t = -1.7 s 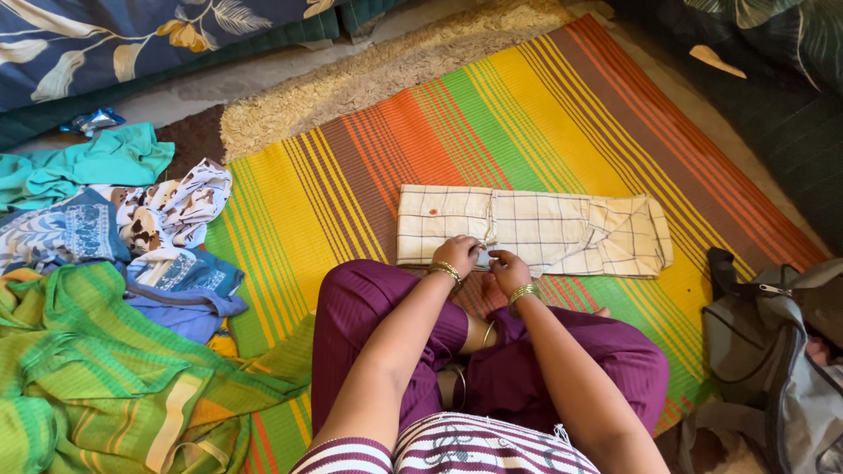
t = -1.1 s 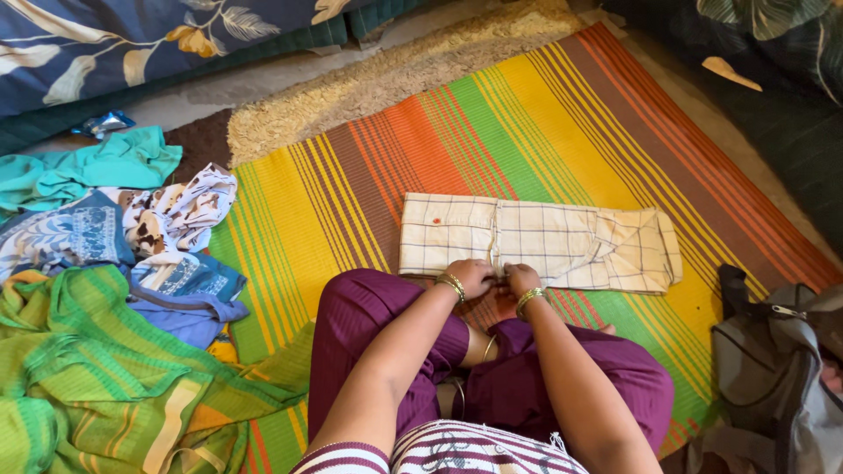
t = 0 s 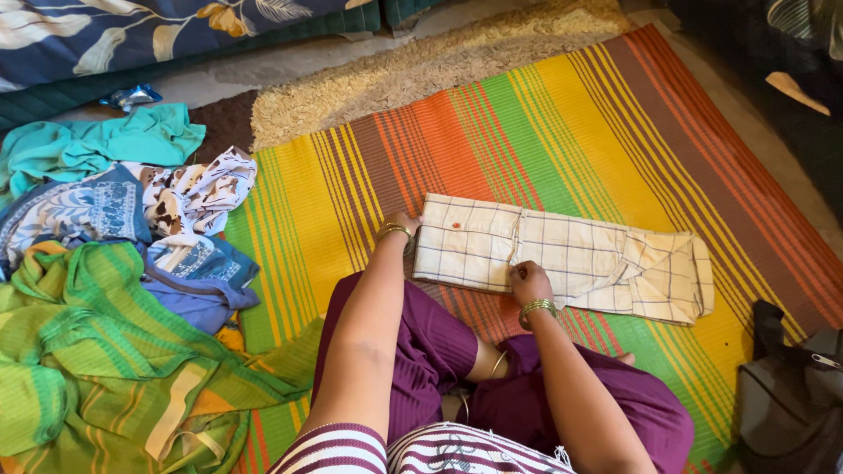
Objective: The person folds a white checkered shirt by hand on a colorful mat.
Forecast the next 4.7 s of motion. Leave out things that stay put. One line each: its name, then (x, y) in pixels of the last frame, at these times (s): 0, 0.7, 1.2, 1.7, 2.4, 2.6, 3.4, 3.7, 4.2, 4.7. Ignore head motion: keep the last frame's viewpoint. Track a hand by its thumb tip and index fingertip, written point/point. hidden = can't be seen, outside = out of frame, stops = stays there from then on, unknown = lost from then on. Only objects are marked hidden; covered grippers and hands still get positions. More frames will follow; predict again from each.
left hand: (424, 218)/(408, 223) (423, 227)/(410, 229) (425, 225)/(420, 223) (432, 239)/(429, 237) (420, 222)/(413, 219) (420, 217)/(414, 220) (424, 219)/(416, 222) (428, 222)/(415, 217) (432, 226)/(415, 213) (457, 242)/(445, 213)
right hand: (511, 268)/(518, 271) (517, 263)/(524, 266) outside/(524, 412) outside (535, 267)/(537, 261) (531, 257)/(532, 253) (501, 238)/(510, 255) (505, 242)/(510, 253) (504, 239)/(518, 247) (451, 265)/(464, 234)

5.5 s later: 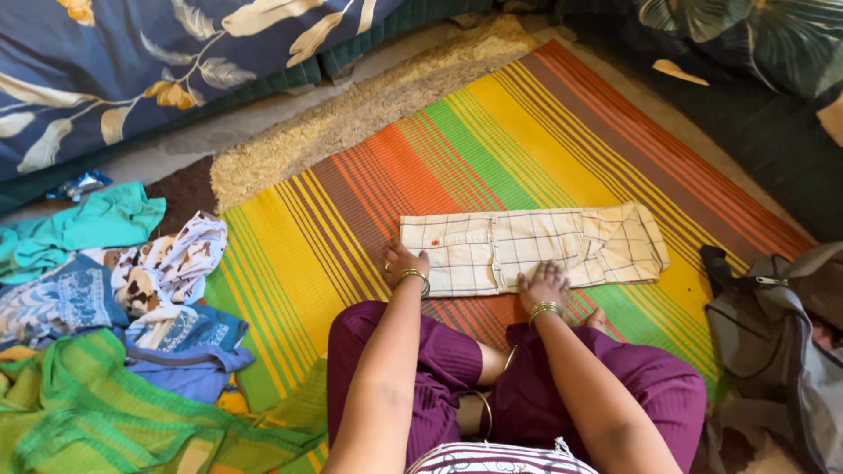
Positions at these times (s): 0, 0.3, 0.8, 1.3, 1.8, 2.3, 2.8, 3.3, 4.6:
left hand: (425, 249)/(388, 237) (429, 240)/(401, 227) (414, 225)/(404, 215) (405, 225)/(400, 227) (463, 243)/(455, 221) (464, 247)/(455, 226) (457, 245)/(453, 225) (457, 243)/(451, 224) (451, 247)/(446, 227)
right hand: (520, 273)/(546, 257) (497, 285)/(509, 265) (499, 265)/(501, 258) (485, 257)/(492, 253) (455, 275)/(456, 258) (507, 243)/(525, 229) (460, 239)/(468, 218) (541, 221)/(559, 207) (584, 218)/(611, 206)

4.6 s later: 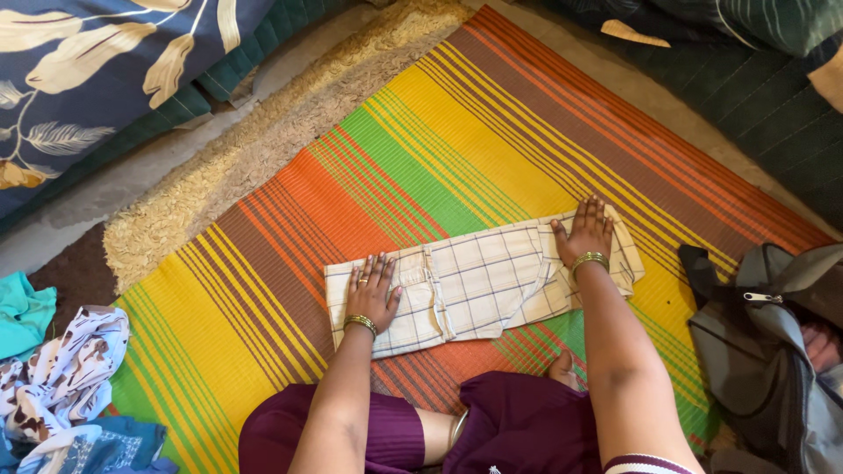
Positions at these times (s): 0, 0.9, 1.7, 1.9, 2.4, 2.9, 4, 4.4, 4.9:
white checkered shirt: (485, 280) (477, 277) (472, 273) (474, 282) (501, 260) (471, 276) (426, 292) stops
left hand: (398, 286)/(392, 259) (398, 284)/(390, 258) (400, 284)/(390, 256) (401, 280)/(383, 247) (375, 292)/(338, 292) (326, 284)/(321, 284) (416, 313)/(415, 293) (425, 324)/(425, 300) (341, 291)/(323, 279)
right hand: (554, 219)/(587, 197) (538, 267)/(548, 232) (589, 257)/(598, 222) (581, 235)/(605, 200) (471, 303)/(480, 282) (471, 298)/(473, 286) (453, 297)/(449, 290) (452, 297)/(448, 290) (450, 321)/(455, 342)

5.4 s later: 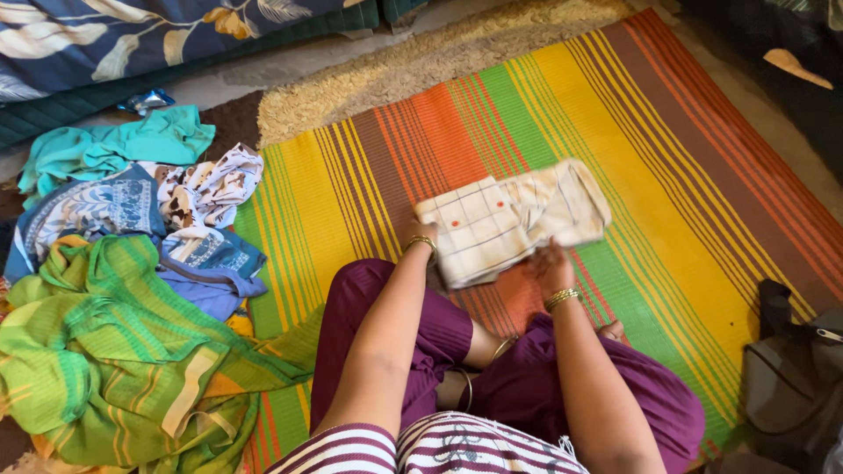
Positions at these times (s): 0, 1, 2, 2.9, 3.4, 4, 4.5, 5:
white checkered shirt: (511, 221) (527, 213) (515, 228) stops
left hand: (439, 223)/(427, 227) (478, 258)/(471, 259) (478, 242)/(472, 242) (501, 269)/(511, 244) (508, 272)/(511, 238) (511, 267)/(514, 229) (511, 266)/(511, 228) (514, 260)/(506, 224)
right hand: (553, 239)/(535, 239) (544, 263)/(556, 264) (559, 260)/(558, 268) (509, 263)/(525, 240) (516, 240)/(541, 221) (520, 226)/(552, 214) (521, 222)/(556, 210) (524, 256)/(553, 237)

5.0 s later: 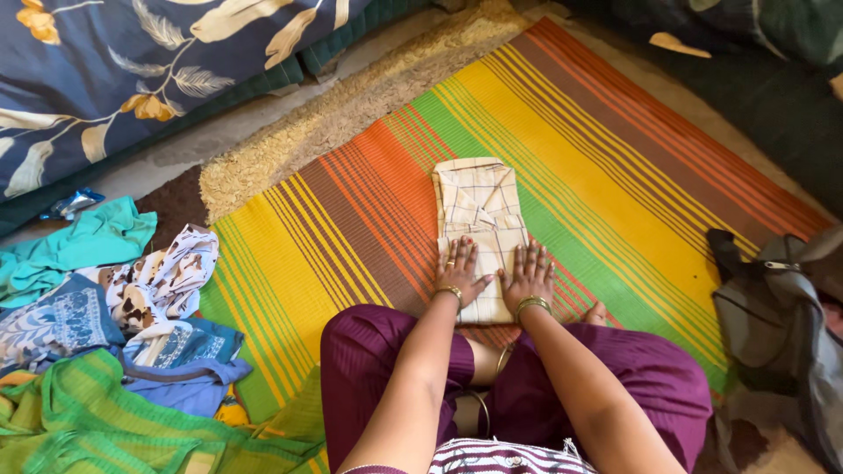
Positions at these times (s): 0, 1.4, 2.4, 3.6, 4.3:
white checkered shirt: (483, 238) (493, 258) (486, 239) (479, 236) (476, 235)
left hand: (493, 274)/(476, 241) (476, 331)/(459, 319) (439, 271)/(441, 277) (437, 272)/(437, 269) (441, 251)/(433, 262)
right hand: (501, 268)/(522, 243) (531, 353)/(563, 311) (531, 261)/(532, 260) (525, 262)/(531, 264) (525, 261)/(530, 268)

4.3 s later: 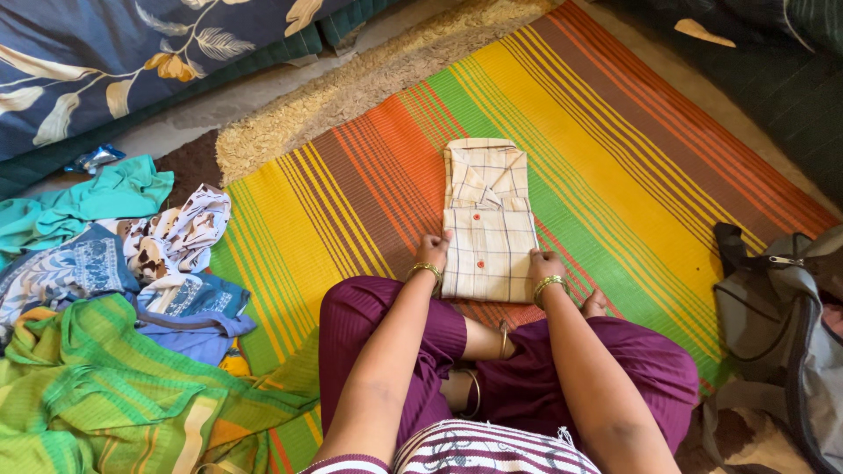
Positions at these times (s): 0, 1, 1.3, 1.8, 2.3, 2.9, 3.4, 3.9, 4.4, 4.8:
white checkered shirt: (487, 220) (490, 219) (492, 218) (491, 219) (491, 222) (496, 223) (499, 221) (498, 215) (499, 259) (485, 259)
left hand: (451, 235)/(442, 246) (502, 281)/(493, 247) (476, 251)/(458, 226) (445, 238)/(423, 225) (451, 248)/(444, 249) (480, 265)/(472, 237) (491, 316)/(501, 265) (475, 279)/(486, 263) (469, 270)/(470, 254) (453, 225)/(441, 222)
right hand: (534, 251)/(539, 258) (511, 260)/(537, 241) (488, 268)/(499, 238) (523, 251)/(546, 236) (468, 281)/(472, 255) (507, 270)/(522, 239) (529, 309)/(526, 274) (540, 284)/(540, 270) (550, 275)/(551, 258) (522, 251)/(535, 251)

